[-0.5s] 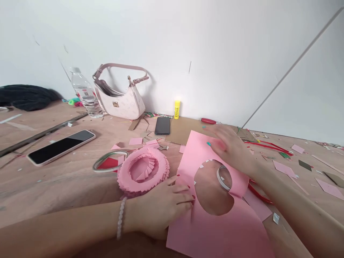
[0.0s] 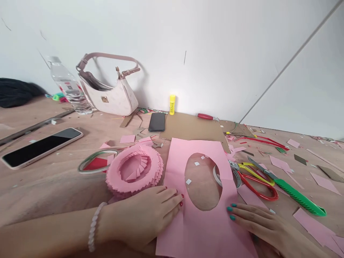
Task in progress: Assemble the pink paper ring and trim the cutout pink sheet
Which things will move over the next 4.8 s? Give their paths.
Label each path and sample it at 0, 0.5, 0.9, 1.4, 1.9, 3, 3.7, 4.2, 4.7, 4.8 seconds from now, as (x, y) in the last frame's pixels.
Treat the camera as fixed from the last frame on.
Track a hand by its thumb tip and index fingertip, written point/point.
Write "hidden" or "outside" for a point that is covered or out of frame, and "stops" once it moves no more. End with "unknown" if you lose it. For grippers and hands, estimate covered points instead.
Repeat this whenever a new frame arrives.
pink paper sheet with oval cutout: (202, 197) (201, 184) (200, 185) (200, 188) (201, 189) (201, 189) (200, 188) (200, 185) (198, 182) (198, 181)
pink folded paper ring: (135, 169) (135, 169) (135, 169) (135, 169) (135, 169) (135, 169) (135, 169) (135, 169) (134, 162) (133, 162)
left hand: (171, 235)/(183, 207) (166, 200)/(180, 184) (163, 196)/(179, 193) (179, 208)/(199, 209) (179, 209)/(198, 206) (171, 248)/(197, 210) outside/(185, 211) (163, 228)/(174, 194) (156, 185)/(170, 179) (157, 183)/(170, 178)

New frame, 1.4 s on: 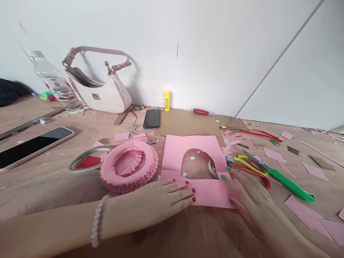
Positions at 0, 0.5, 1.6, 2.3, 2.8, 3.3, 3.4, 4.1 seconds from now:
pink paper sheet with oval cutout: (196, 181) (197, 182) (196, 181) (195, 181) (195, 178) (193, 175) stops
pink folded paper ring: (129, 166) (129, 166) (129, 166) (129, 166) (129, 166) (128, 158) stops
left hand: (174, 201)/(194, 201) (174, 202)/(193, 198) (166, 239)/(192, 202) outside/(180, 204) (159, 221)/(169, 188) (150, 180)/(165, 174) (152, 178)/(165, 173) (155, 189)/(169, 179)
right hand: (234, 201)/(220, 187) (222, 216)/(202, 198) (225, 251)/(202, 206) outside/(194, 208) outside/(186, 208) (189, 237)/(169, 204) (190, 242)/(166, 203) (190, 238)/(163, 203)

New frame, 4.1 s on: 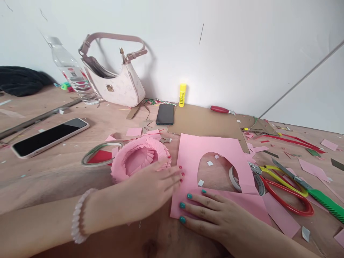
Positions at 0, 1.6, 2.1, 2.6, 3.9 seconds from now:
green utility knife: (319, 196) (319, 196) (326, 202) hidden (279, 232)

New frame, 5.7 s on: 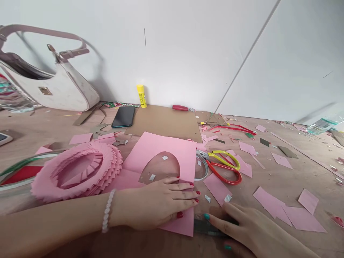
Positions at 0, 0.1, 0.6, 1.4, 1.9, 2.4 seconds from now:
green utility knife: (214, 229) (214, 233) (217, 244) (215, 227) (211, 249) hidden
right hand: (223, 238)/(205, 217) (225, 241)/(207, 221) (230, 247)/(211, 234) (228, 234)/(206, 217) (226, 249)/(204, 233) unknown

